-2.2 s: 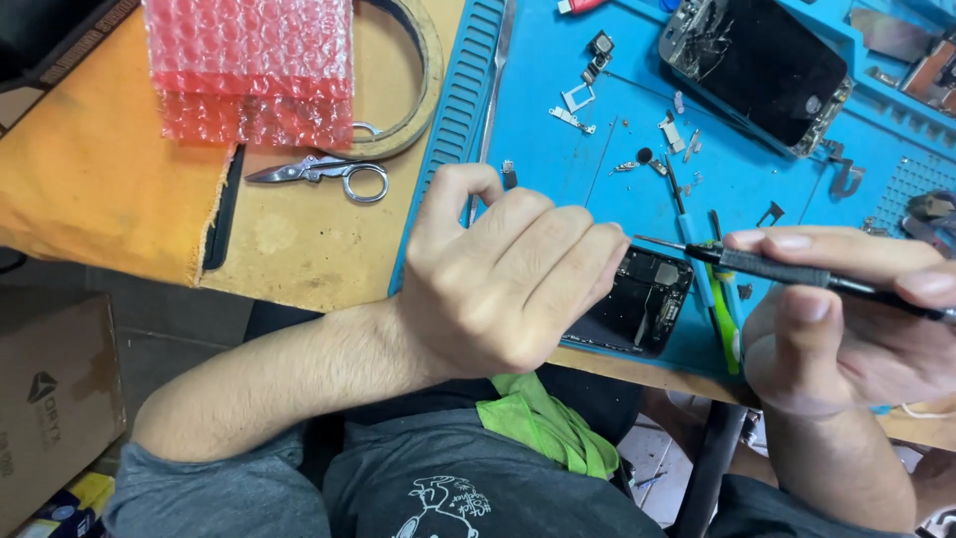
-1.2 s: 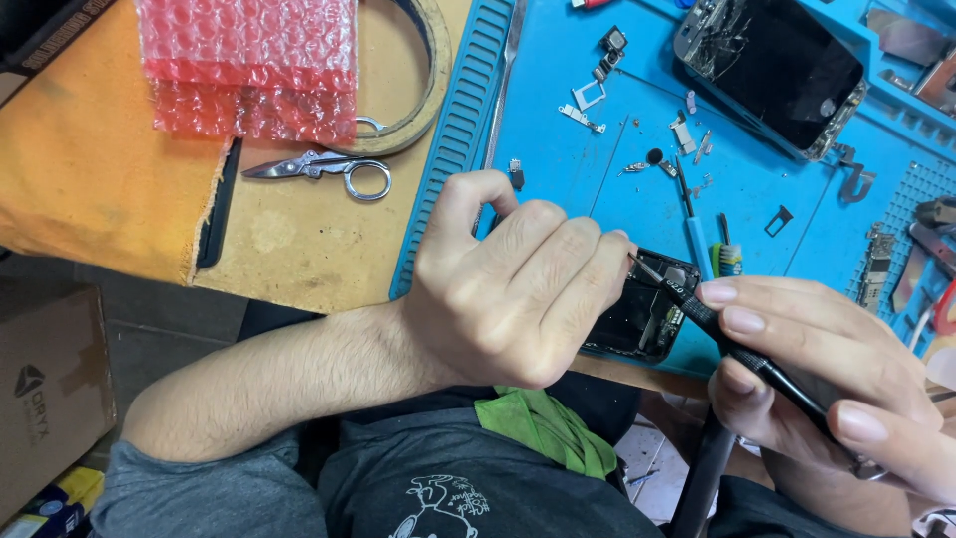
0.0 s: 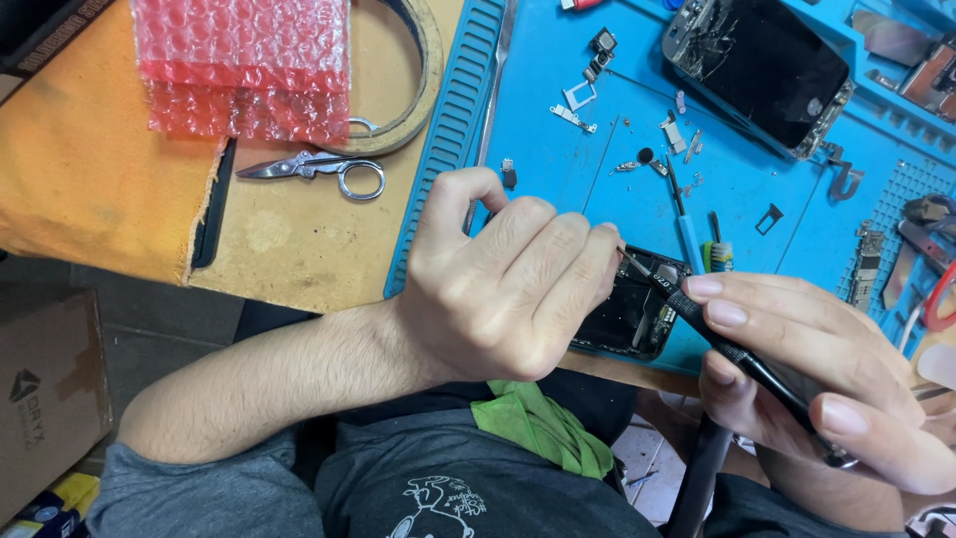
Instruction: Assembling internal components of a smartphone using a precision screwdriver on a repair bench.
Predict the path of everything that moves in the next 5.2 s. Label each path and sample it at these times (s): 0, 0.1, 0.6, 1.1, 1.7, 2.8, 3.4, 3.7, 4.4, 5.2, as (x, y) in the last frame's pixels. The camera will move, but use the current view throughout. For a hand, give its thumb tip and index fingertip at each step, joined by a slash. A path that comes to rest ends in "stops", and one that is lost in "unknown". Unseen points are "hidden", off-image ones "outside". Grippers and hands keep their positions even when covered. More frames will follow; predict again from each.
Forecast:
black precision screwdriver: (729, 350) (729, 348) (773, 338) (832, 334) (825, 328) (851, 291) (744, 220) (646, 216) (622, 205) (582, 230)
left hand: (607, 229)/(585, 249) (607, 228)/(588, 247) (615, 232)/(587, 264) (650, 274)/(630, 269) (649, 277)/(635, 266) (629, 379)/(580, 275) (556, 334)/(524, 252) (549, 335)/(519, 247) (545, 336)/(512, 239) (543, 333)/(512, 242)
right hand: (720, 358)/(720, 306) (720, 356)/(722, 307) (755, 344)/(784, 315) (843, 355)/(947, 340) (833, 338)/(935, 328) (872, 313)/(841, 284) (737, 212)/(816, 176) (649, 217)/(756, 154) (627, 203)/(698, 144) (595, 240)/(627, 187)

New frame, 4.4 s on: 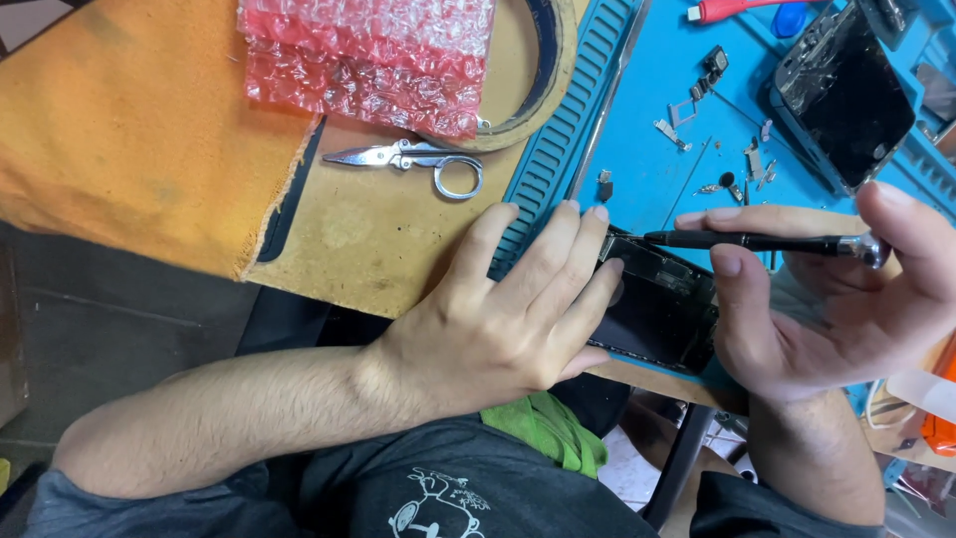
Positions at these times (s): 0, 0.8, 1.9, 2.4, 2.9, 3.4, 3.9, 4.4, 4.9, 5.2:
black precision screwdriver: (751, 242) (712, 264) (708, 253) (702, 261) (703, 260) (707, 254) (702, 258) stops
left hand: (610, 352)/(605, 257) (618, 352)/(604, 260) (622, 349)/(602, 262) (625, 349)/(601, 262) (625, 350)/(602, 263) (626, 348)/(603, 262) (623, 350)/(603, 263) (616, 347)/(607, 264) (629, 352)/(616, 266) (636, 356)/(623, 266)
right hand: (744, 238)/(873, 199) (700, 268)/(814, 238) (709, 256)/(830, 242) (704, 261)/(801, 245) (704, 261)/(820, 245) (709, 262)/(830, 240) (699, 259)/(818, 250) (684, 256)/(816, 248) (684, 262)/(795, 264) (674, 262)/(762, 263)

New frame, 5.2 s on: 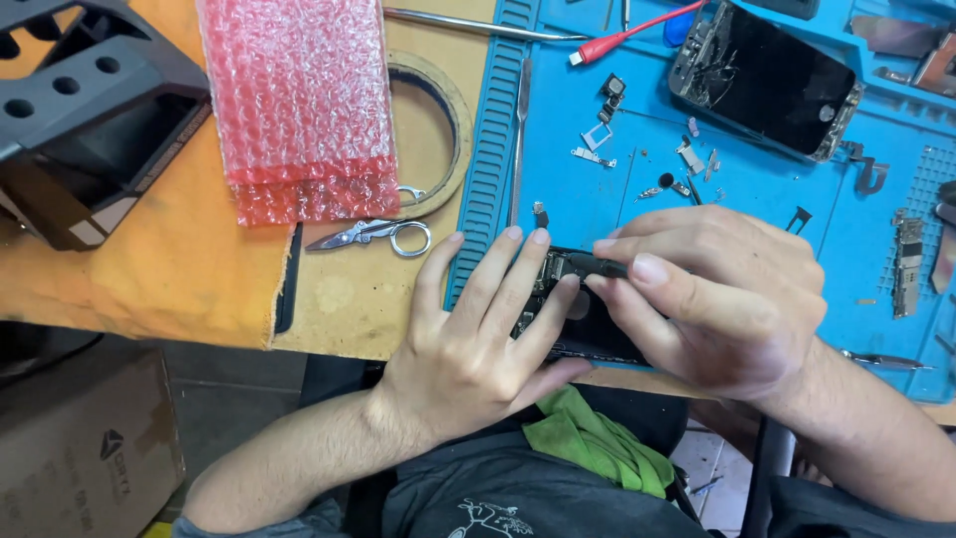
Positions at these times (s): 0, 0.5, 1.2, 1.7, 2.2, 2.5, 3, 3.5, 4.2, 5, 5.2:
black precision screwdriver: (606, 267) (602, 273) (597, 270) (594, 274) (601, 273) (600, 273) (599, 274) (602, 273) (600, 274) (630, 286) (641, 279)
right hand: (600, 270)/(630, 262) (606, 271)/(620, 269) (598, 275)/(632, 270) (603, 270)/(631, 269) (597, 272)/(644, 270) (598, 274)/(641, 273) (593, 280)/(642, 272) (594, 271)/(641, 259) (594, 269)/(646, 267) (606, 285)/(690, 276) (616, 282)/(711, 256)

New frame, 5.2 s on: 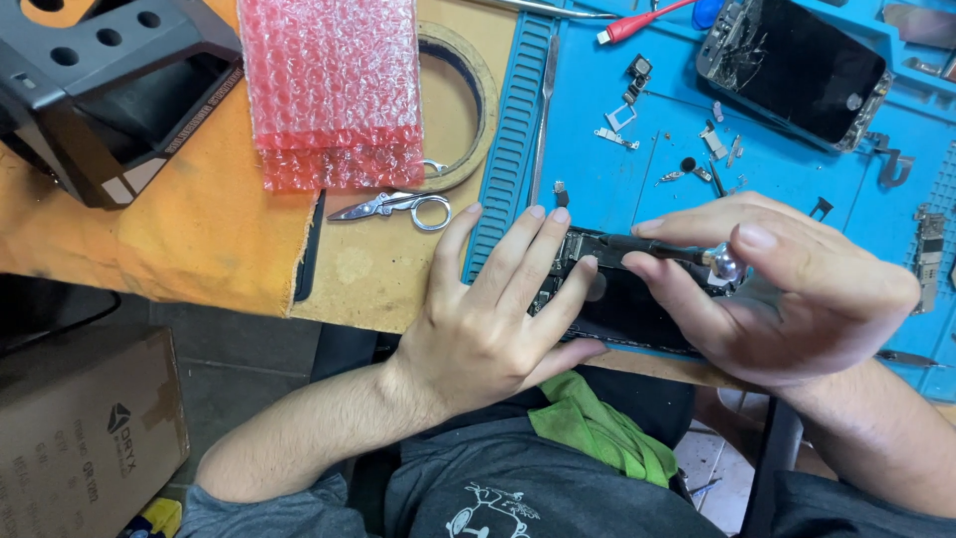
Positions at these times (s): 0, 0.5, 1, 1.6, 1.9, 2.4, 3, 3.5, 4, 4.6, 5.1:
black precision screwdriver: (660, 251) (719, 174) (719, 173) (724, 175) (720, 175) (726, 177) (756, 165) (721, 167) (694, 179) (683, 199) (650, 242)
left hand: (616, 340)/(584, 265) (619, 337)/(584, 260) (623, 335)/(571, 243) (631, 334)/(577, 241) (631, 336)/(574, 242) (622, 339)/(575, 244) (625, 342)/(573, 243) stops
right hand: (633, 258)/(735, 223) (702, 173)/(817, 113) (708, 171)/(809, 99) (703, 186)/(807, 104) (723, 166)/(817, 83) (748, 149)/(797, 73) (778, 141)/(853, 56) (713, 165)/(810, 84) (685, 172)/(778, 105) (669, 205)/(771, 140) (644, 267)/(699, 227)

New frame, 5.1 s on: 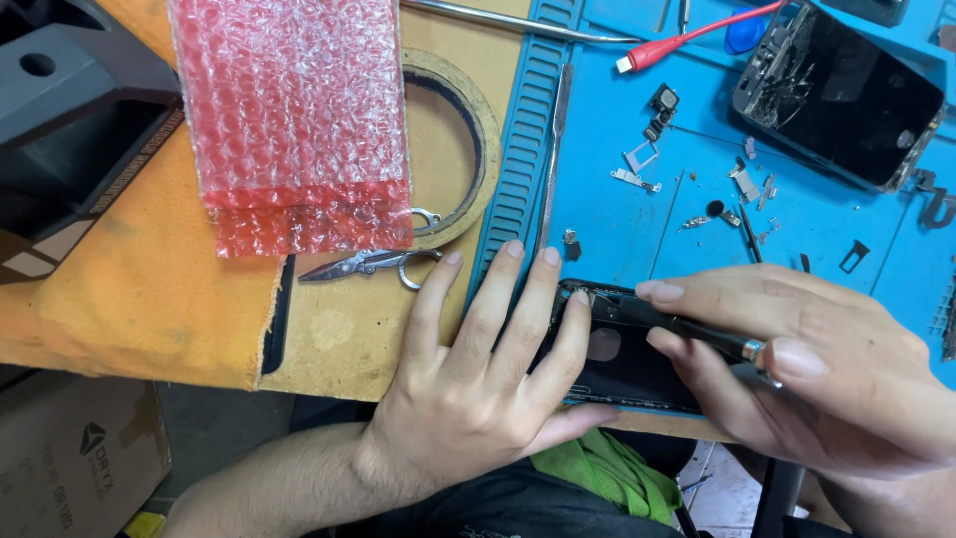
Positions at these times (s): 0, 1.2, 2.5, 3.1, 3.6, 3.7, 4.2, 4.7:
black precision screwdriver: (683, 326) (657, 334) (651, 338) (653, 342) (656, 346) (659, 341) (672, 328) (718, 344)
right hand: (669, 341)/(755, 336) (645, 348)/(726, 354) (636, 341)/(718, 363) (624, 354)/(718, 370) (627, 352)/(730, 364) (627, 345)/(721, 356) (642, 314)/(646, 303) (685, 341)/(851, 379)

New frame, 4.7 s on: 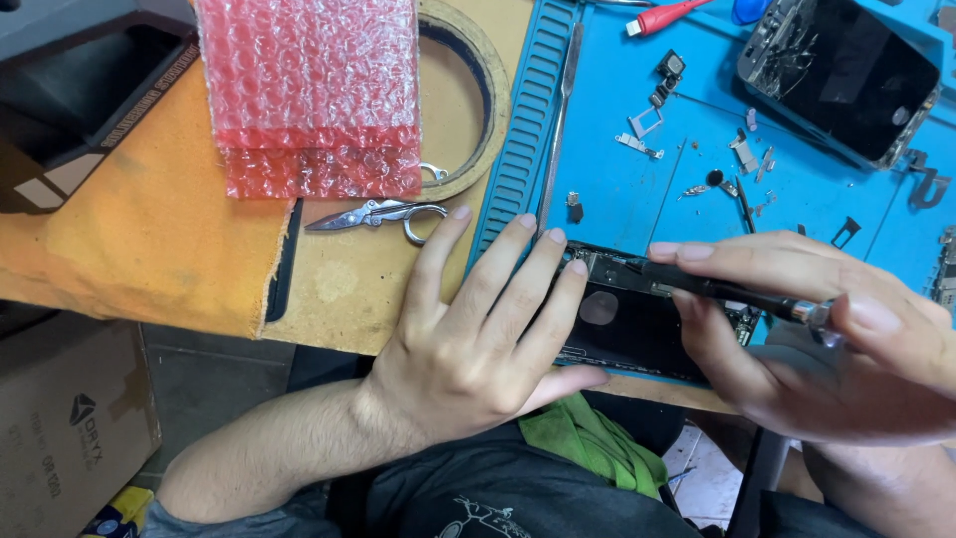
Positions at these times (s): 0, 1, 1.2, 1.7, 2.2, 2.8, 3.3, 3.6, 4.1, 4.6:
black precision screwdriver: (721, 290) (880, 333) (833, 322) (892, 296) (889, 274) (844, 268) (839, 267) stops
left hand: (631, 371)/(571, 271) (627, 373)/(633, 281) (622, 377)/(630, 280) (623, 376)/(632, 276) (626, 373)/(631, 279) (628, 384)/(580, 281) (610, 376)/(555, 299) (611, 372)/(558, 297) (613, 361)/(562, 294) (614, 363)/(583, 272)
right hand: (687, 299)/(851, 298) (831, 342)/outside (880, 341)/(787, 278) (825, 301)/outside (836, 281)/outside (823, 269)/(830, 248) (828, 271)/(829, 241) (826, 272)/(827, 243) (820, 272)/(825, 244) (828, 271)/(822, 238)

